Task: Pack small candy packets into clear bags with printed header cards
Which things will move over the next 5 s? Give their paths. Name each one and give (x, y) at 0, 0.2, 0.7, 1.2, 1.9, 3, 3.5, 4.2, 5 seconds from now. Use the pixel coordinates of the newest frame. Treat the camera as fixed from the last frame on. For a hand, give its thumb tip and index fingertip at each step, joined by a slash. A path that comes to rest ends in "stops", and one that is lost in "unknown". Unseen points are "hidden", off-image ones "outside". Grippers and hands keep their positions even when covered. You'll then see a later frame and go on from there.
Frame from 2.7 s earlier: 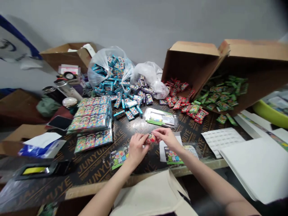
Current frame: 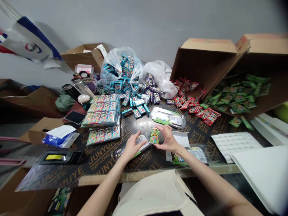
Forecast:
clear bag with printed header card: (133, 148) (134, 147) (138, 145) (147, 152) (148, 151) (152, 152) (152, 151) (149, 154) (149, 152)
green candy packet: (154, 136) (154, 137) (147, 134) hidden hidden hidden hidden hidden hidden
left hand: (147, 144)/(144, 133) (142, 153)/(139, 132) (145, 147)/(137, 128) (140, 134)/(143, 136) (144, 136)/(144, 134) (147, 138)/(149, 138) (146, 138)/(150, 138) (146, 140)/(148, 141) (145, 139)/(146, 135)
right hand: (156, 145)/(155, 128) (156, 146)/(154, 129) (153, 143)/(150, 123) (149, 131)/(153, 123) (152, 133)/(151, 132) (176, 133)/(175, 134) (177, 133)/(176, 134) (151, 134)/(148, 124) (158, 127)/(157, 123)

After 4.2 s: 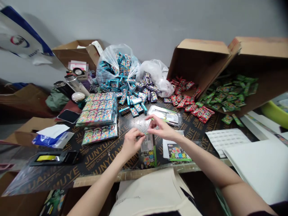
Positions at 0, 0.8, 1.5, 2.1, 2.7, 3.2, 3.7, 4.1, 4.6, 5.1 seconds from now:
clear bag with printed header card: (148, 150) (146, 149) (137, 145) (145, 137) (146, 150) (147, 152) stops
left hand: (144, 137)/(146, 138) (143, 136)/(144, 133) (147, 162)/(151, 152) (150, 135)/(149, 126) (142, 136)/(141, 136) (142, 138)/(143, 139) (142, 138)/(143, 140) (142, 139)/(142, 141) (142, 142)/(147, 140) (145, 143)/(142, 142)
right hand: (150, 130)/(147, 121) (156, 124)/(155, 121) (180, 132)/(179, 132) (168, 129)/(168, 121) (152, 133)/(151, 127) (153, 135)/(153, 129) (154, 135)/(154, 127) (154, 135)/(153, 129) (155, 129)/(154, 126) (143, 137)/(146, 138)

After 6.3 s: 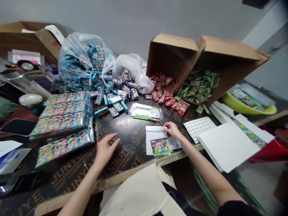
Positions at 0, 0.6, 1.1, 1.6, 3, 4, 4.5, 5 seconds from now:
white sticker sheet: (156, 138) (161, 141) (162, 142) (161, 149) (155, 145) (151, 137) (159, 139) (165, 140)
clear bag with printed header card: (166, 145) (166, 145) (166, 145) (166, 145) (166, 145) (169, 146) (184, 139) (174, 140)
left hand: (119, 141)/(118, 135) (154, 142)/(150, 136) (151, 135)/(149, 136) (152, 139)/(148, 141) (147, 137)/(144, 139) (139, 133)/(136, 137) (148, 132)/(144, 136) (153, 135)/(153, 138)
right hand: (163, 129)/(164, 129) (174, 138)/(174, 128) (168, 132)/(166, 134) (159, 138)/(160, 138) (149, 134)/(148, 133) (166, 138)/(166, 130) (181, 127)/(181, 126) (171, 133)/(171, 125)

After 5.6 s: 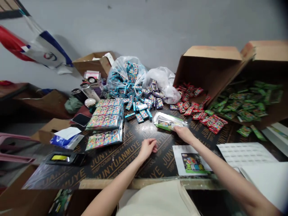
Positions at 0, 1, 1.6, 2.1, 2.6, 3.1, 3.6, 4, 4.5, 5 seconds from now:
clear bag with printed header card: (170, 124) (145, 158) (147, 155) (142, 155) (141, 158) (143, 156) (147, 151) (152, 145) (156, 156) (150, 161)
left hand: (159, 140)/(157, 139) (151, 152)/(156, 145) (144, 144)/(148, 146) (143, 153)/(151, 147) (145, 155)/(150, 151) (145, 153)/(146, 149) (145, 145)/(147, 150) (151, 148)/(152, 146) (153, 146)/(152, 139) (145, 142)/(146, 138)
right hand: (175, 130)/(173, 131) (153, 155)/(149, 136) (153, 137)/(155, 138) (150, 139)/(153, 129) (153, 149)/(146, 135) (150, 147)/(146, 127) (150, 138)/(148, 136) (155, 148)/(154, 142) (163, 131)/(159, 133) (157, 140)/(156, 138)

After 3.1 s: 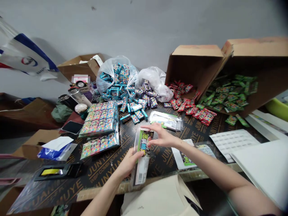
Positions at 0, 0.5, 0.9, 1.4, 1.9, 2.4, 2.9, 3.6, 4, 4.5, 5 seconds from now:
clear bag with printed header card: (142, 156) (145, 151) (150, 144) (155, 154) (150, 160) (149, 162) (149, 162) (137, 155) (134, 155) (136, 153) (138, 150)
blue candy packet: hidden (143, 114) (143, 114) (143, 114) (143, 114) (143, 114) (143, 114) (143, 114) (137, 136) (154, 135) (156, 146)
left hand: (143, 152)/(144, 148) (144, 145)/(146, 149) (149, 147)/(150, 145) (151, 144)/(150, 138) (143, 142)/(144, 138) (145, 147)/(144, 145) (144, 152)/(145, 153) (123, 157)/(120, 153) (139, 136)/(143, 138) (148, 160)/(148, 142) (147, 157)/(144, 135)
right hand: (148, 145)/(143, 126) (147, 136)/(145, 135) (154, 147)/(152, 141) (160, 129)/(156, 131) (155, 138)/(153, 136) (153, 145)/(151, 143) (156, 153)/(153, 146) (144, 116)/(144, 110) (147, 149)/(141, 139) (156, 149)/(153, 129) (159, 157)/(154, 138)

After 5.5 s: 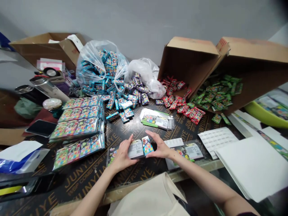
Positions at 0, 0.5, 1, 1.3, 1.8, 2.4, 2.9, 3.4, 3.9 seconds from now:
clear bag with printed header card: (127, 152) (128, 148) (128, 152) (126, 152) (123, 157) (127, 156) (127, 153) (124, 155) (124, 159)
blue candy packet: (147, 146) (145, 140) hidden hidden hidden hidden hidden hidden hidden
purple candy packet: (160, 102) (160, 102) (158, 102) (153, 102) (142, 143) (147, 148) hidden hidden hidden
red candy packet: hidden hidden hidden hidden hidden hidden (153, 122) (142, 131) (145, 142)
left hand: (136, 158)/(132, 135) (136, 157)/(132, 133) (135, 157)/(133, 136) (137, 154)/(134, 137) (140, 142)/(140, 144) (136, 161)/(130, 137) (136, 158)/(131, 135) (139, 146)/(134, 134) (139, 149)/(138, 142)
right hand: (147, 159)/(147, 133) (146, 159)/(142, 132) (156, 106)/(155, 101) (156, 107)/(152, 100) (147, 154)/(142, 132) (151, 157)/(147, 138) (152, 126)/(151, 117) (146, 124)/(147, 127) (147, 152)/(144, 135)

